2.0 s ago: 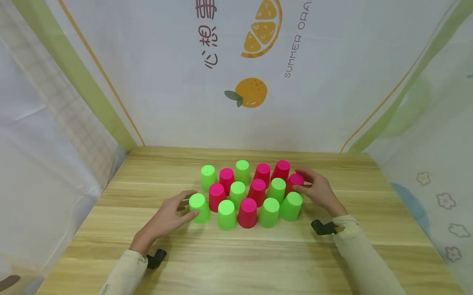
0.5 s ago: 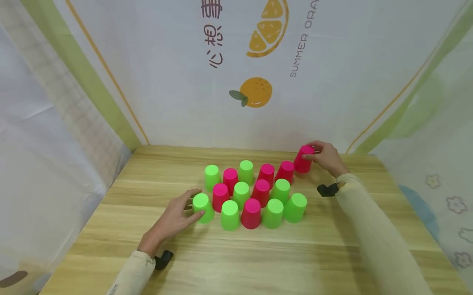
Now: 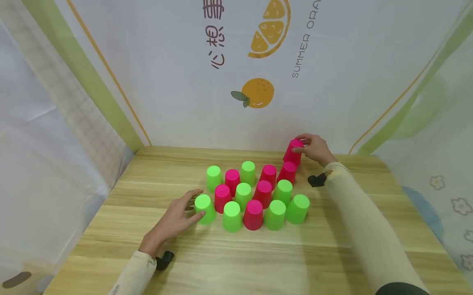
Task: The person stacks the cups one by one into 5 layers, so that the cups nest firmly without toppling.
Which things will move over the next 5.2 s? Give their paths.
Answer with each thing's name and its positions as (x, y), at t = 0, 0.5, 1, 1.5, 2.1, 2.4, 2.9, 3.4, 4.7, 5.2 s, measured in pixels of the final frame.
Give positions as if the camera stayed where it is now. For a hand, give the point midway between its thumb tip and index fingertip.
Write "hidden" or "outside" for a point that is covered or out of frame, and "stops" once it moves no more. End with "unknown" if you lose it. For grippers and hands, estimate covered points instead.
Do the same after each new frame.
pink plastic cup: (293, 152) (285, 153) (282, 153) (279, 153) stops
green plastic cup: (205, 209) (205, 209) (205, 209) (205, 209) (205, 209) (205, 209) (206, 209) (207, 207) (227, 172) (250, 153)
left hand: (201, 202) (202, 203) (203, 204) (203, 205) (202, 203) (201, 203) (202, 204) (202, 202) (222, 166) (246, 146)
right hand: (291, 144) (282, 146) (279, 147) (275, 146) (274, 145) (275, 145) (282, 142) (291, 145) (304, 191) (302, 201)

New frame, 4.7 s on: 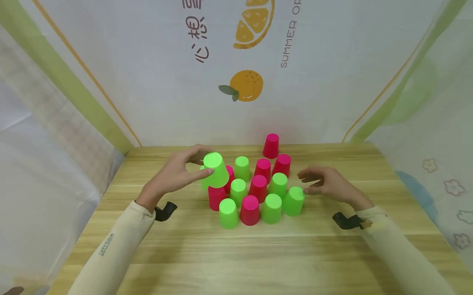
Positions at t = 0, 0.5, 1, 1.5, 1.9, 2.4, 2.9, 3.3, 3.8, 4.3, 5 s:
green plastic cup: (216, 170) (239, 148) (250, 140) (254, 140) (255, 147) (255, 149) (257, 147) (249, 148) stops
green plastic cup: (293, 201) (293, 201) (293, 201) (293, 201) (293, 201) (293, 201) (293, 201) (293, 202) (293, 199) (300, 191) (277, 167)
left hand: (210, 163) (235, 142) (247, 131) (251, 134) (251, 141) (250, 143) (250, 141) (244, 136) (239, 138) (217, 169) (218, 206)
right hand: (298, 185) (296, 196) (293, 196) (292, 196) (292, 196) (292, 196) (291, 196) (291, 196) (292, 192) (299, 185) (275, 161)

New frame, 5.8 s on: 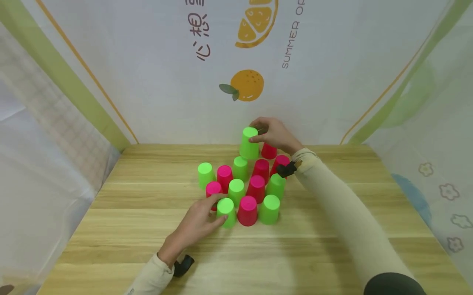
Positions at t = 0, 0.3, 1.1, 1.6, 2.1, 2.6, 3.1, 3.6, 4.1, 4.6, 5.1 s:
green plastic cup: (250, 143) (241, 138) (235, 147) (232, 149) (232, 148) stops
green plastic cup: (226, 212) (226, 212) (226, 212) (226, 212) (226, 212) (226, 212) (225, 216) (221, 202) (218, 175) (222, 153) (216, 143)
left hand: (224, 207) (225, 207) (224, 207) (224, 207) (224, 207) (224, 207) (223, 212) (218, 198) (214, 169) (218, 147) (211, 136)
right hand: (244, 134) (237, 131) (230, 140) (229, 143) (228, 142) (230, 141) (232, 138) (243, 134) (265, 152) (276, 175) (276, 183)

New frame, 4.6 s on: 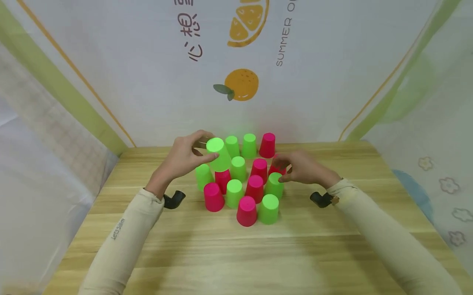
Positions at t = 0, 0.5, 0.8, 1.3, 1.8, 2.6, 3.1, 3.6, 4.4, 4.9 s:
green plastic cup: (218, 154) (212, 144) (212, 146) (215, 149) stops
green plastic cup: (275, 184) (275, 184) (275, 184) (274, 184) (275, 185) (282, 184) (295, 175) (294, 156) (284, 143) (283, 145)
left hand: (213, 148) (207, 137) (206, 139) (210, 143) (210, 143) (201, 143) (197, 164) (198, 169) (200, 170) (196, 164)
right hand: (273, 175) (273, 183) (272, 183) (271, 183) (272, 183) (280, 179) (295, 169) (293, 150) (283, 136) (282, 138)

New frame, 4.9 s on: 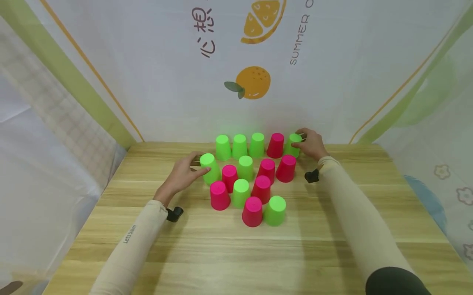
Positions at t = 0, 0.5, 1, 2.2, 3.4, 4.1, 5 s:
green plastic cup: (210, 168) (211, 154) (223, 130) (232, 126) stops
pink plastic cup: (286, 168) (286, 168) (286, 168) (286, 168) (277, 142) (255, 129) (249, 129)
left hand: (204, 162) (206, 147) (219, 123) (217, 126) (213, 179) (218, 192) (217, 194)
right hand: (291, 139) (298, 137) (293, 143) (284, 161) (276, 134) (251, 120) (246, 120)

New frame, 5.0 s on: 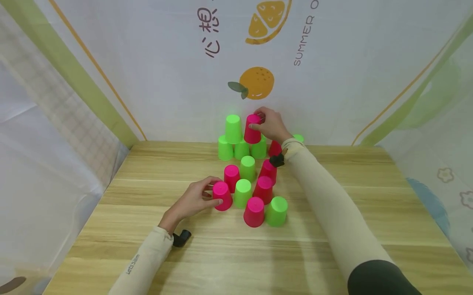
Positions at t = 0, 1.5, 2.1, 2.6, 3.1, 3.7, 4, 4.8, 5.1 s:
pink plastic cup: (253, 129) (266, 133) stops
pink plastic cup: (222, 196) (227, 175) (251, 152) (269, 128) (274, 123) (273, 127) stops
green plastic cup: (277, 211) (277, 211) (277, 211) (279, 211) (279, 211) (279, 211) (279, 211) (283, 207) (286, 198)
left hand: (220, 194) (225, 170) (248, 147) (268, 121) (273, 116) (272, 120) (271, 119) (256, 117) (243, 132)
right hand: (249, 120) (272, 166) (272, 197) (273, 203) (274, 207) (274, 208) (274, 207) (279, 203) (284, 193)

